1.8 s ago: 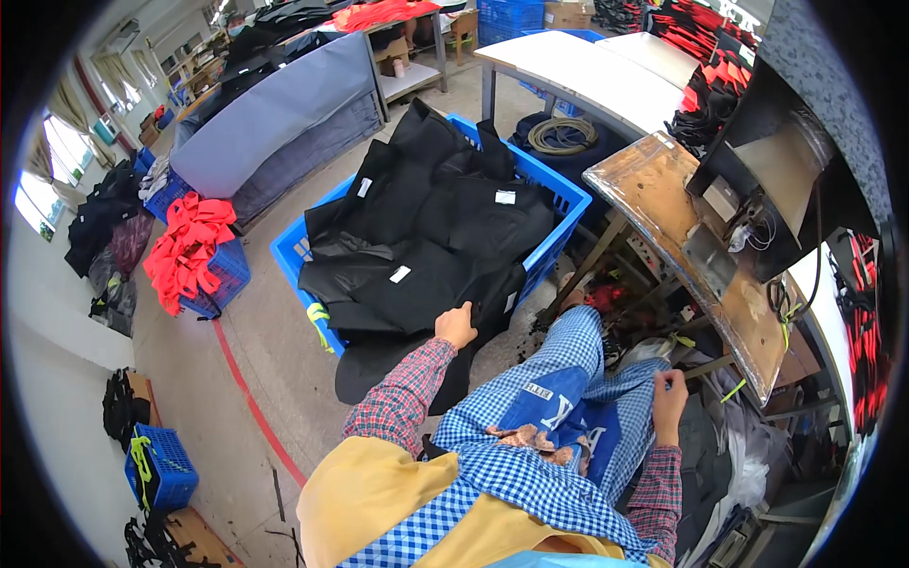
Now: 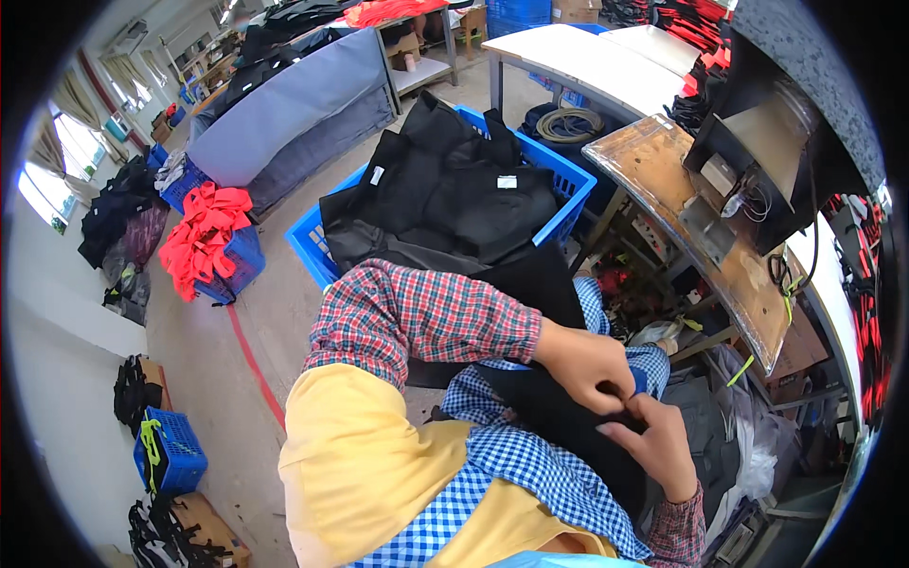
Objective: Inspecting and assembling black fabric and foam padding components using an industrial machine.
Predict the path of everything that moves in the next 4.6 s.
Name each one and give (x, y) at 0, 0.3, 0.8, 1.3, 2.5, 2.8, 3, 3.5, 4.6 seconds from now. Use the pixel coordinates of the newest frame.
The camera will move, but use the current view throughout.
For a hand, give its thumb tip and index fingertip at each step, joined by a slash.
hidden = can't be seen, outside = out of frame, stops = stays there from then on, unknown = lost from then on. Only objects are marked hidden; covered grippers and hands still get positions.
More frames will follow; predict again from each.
black padded fabric piece: (582, 426) (578, 417) (629, 418) (649, 432) (691, 326) (697, 319) (700, 317) (697, 314) (755, 427)
black padded fabric piece: (537, 284) (537, 284) (575, 311) (617, 312) (631, 218) (630, 217) (632, 215) (633, 211) (552, 183)
left hand: (605, 425)/(597, 408) (553, 374)/(594, 350) (596, 333)/(617, 351) (699, 326)/(684, 323) (696, 236)/(684, 217) (698, 228)/(686, 212) (699, 227)/(689, 209) (699, 221)/(688, 203) (616, 114)/(608, 120)
right hand: (603, 437)/(627, 408) (594, 417)/(616, 401) (683, 406)/(704, 376) (709, 370)/(716, 355) (720, 257)/(721, 255) (721, 251)/(721, 249) (723, 250)/(724, 250) (723, 245)/(727, 252) (794, 288)/(801, 274)

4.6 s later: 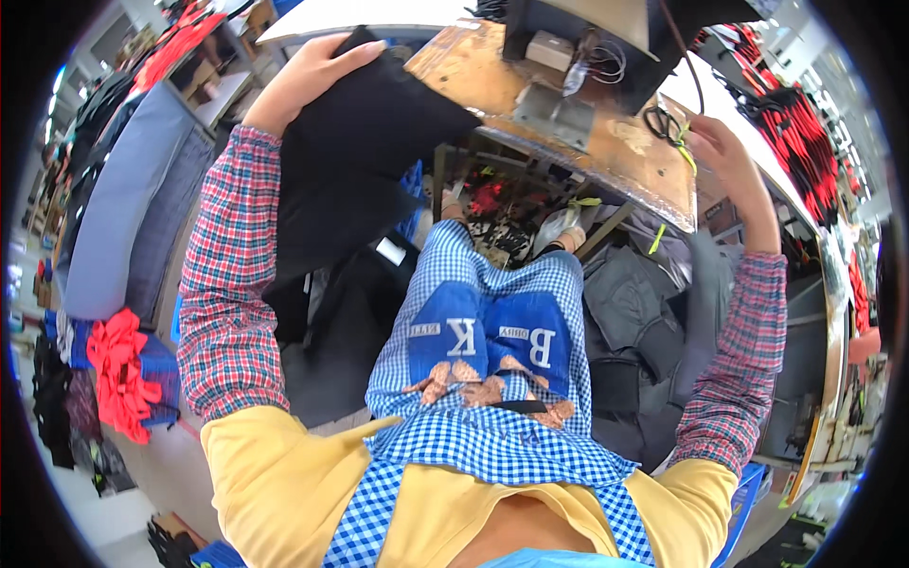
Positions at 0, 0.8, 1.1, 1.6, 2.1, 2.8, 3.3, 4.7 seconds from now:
black padded fabric piece: (355, 156) (764, 264) (741, 321) hidden hidden hidden hidden hidden
black padded fabric piece: hidden (413, 410) (526, 418) (593, 384) (646, 350) (601, 335) (611, 255) (588, 208)
black padded fabric piece: hidden hidden hidden hidden (509, 371) (472, 324) (479, 192) (497, 127)
left hand: (381, 49)/(381, 58) (482, 365)/(480, 334) (658, 372)/(628, 341) (680, 372)/(648, 348) (595, 338)/(611, 316) (562, 280)/(545, 252) (543, 146)/(536, 142) (545, 100)/(541, 98)
right hand: (691, 144)/(693, 124) (831, 297)/(851, 237) (795, 317)/(836, 281) (727, 345)/(737, 344) (652, 363)/(643, 348) (600, 289)/(614, 259) (579, 174)/(582, 161) (575, 120)/(577, 120)

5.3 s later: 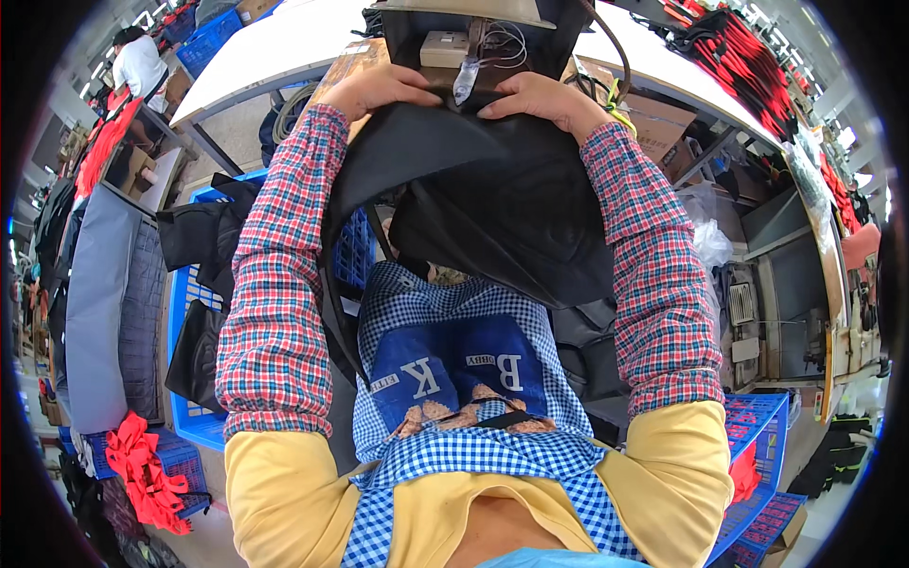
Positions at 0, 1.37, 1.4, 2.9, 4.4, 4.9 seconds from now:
black padded fabric piece: (398, 153) (546, 383) (539, 379) hidden hidden hidden
black padded fabric piece: hidden hidden hidden (349, 435) (539, 389) (609, 339)
left hand: (429, 93)/(427, 92) (434, 398)/(481, 378) (419, 384)/(461, 355) (332, 403)/(313, 369) (602, 376)/(599, 336) (501, 306)/(490, 262)
right hand: (500, 115)/(501, 104) (645, 272)/(636, 245) (623, 276)/(613, 253) (392, 348)/(377, 330) (662, 346)/(673, 297) (567, 283)/(579, 277)

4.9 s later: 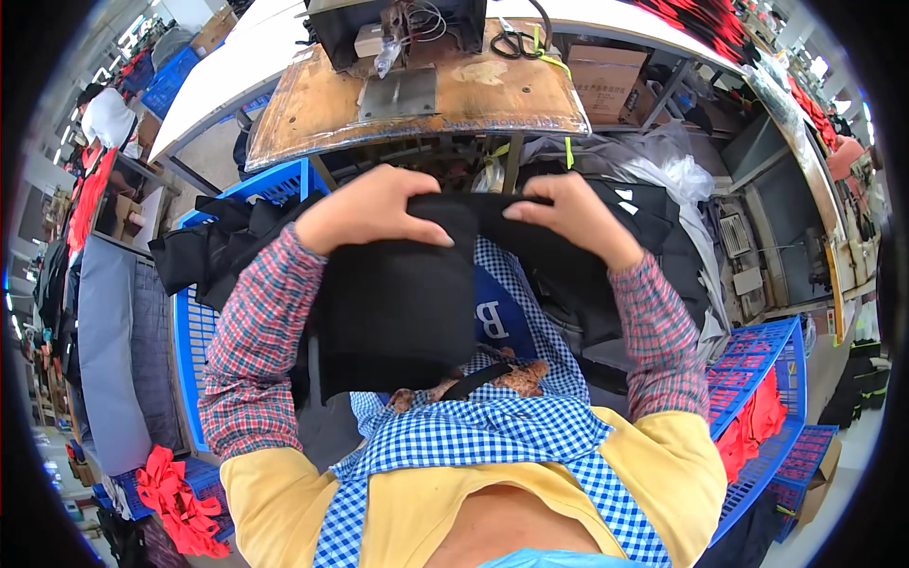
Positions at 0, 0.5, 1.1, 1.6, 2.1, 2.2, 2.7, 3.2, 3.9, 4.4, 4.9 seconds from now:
black padded fabric piece: (568, 263) (487, 151) (481, 131) (481, 129) (598, 131) (614, 143) hidden hidden hidden hidden hidden
black padded fabric piece: (395, 305) (325, 222) (329, 203) (336, 193) (306, 203) (312, 208) (515, 208) (501, 288) (444, 232) (440, 213) (440, 211)
left hand: (442, 243)/(430, 207) (360, 133)/(362, 126) (358, 111)/(362, 104) (357, 101)/(361, 90) (312, 115)/(311, 118) (325, 124)/(321, 126) (422, 180)/(427, 146) (440, 266)/(456, 277) (343, 173)/(368, 182) (334, 156)/(361, 161) (338, 158)/(363, 165)
right hand: (510, 214)/(525, 209) (432, 90)/(449, 95) (436, 71)/(436, 71) (429, 62)/(437, 63) (588, 24)/(599, 31) (580, 29)/(586, 27) (656, 75)/(630, 39) (503, 117)/(505, 106) (425, 67)/(438, 66) (425, 56)/(439, 54) (427, 58)/(441, 56)

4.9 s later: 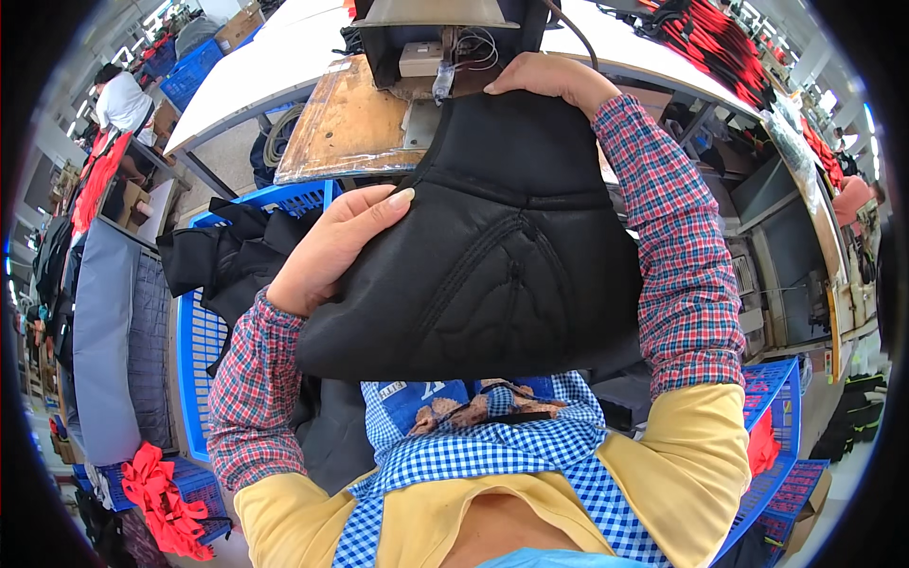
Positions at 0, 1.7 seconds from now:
black padded fabric piece: (490, 256) (715, 227)
left hand: (401, 193)/(424, 203) (625, 306)/(592, 278)
right hand: (485, 92)/(495, 89) (712, 266)/(711, 260)

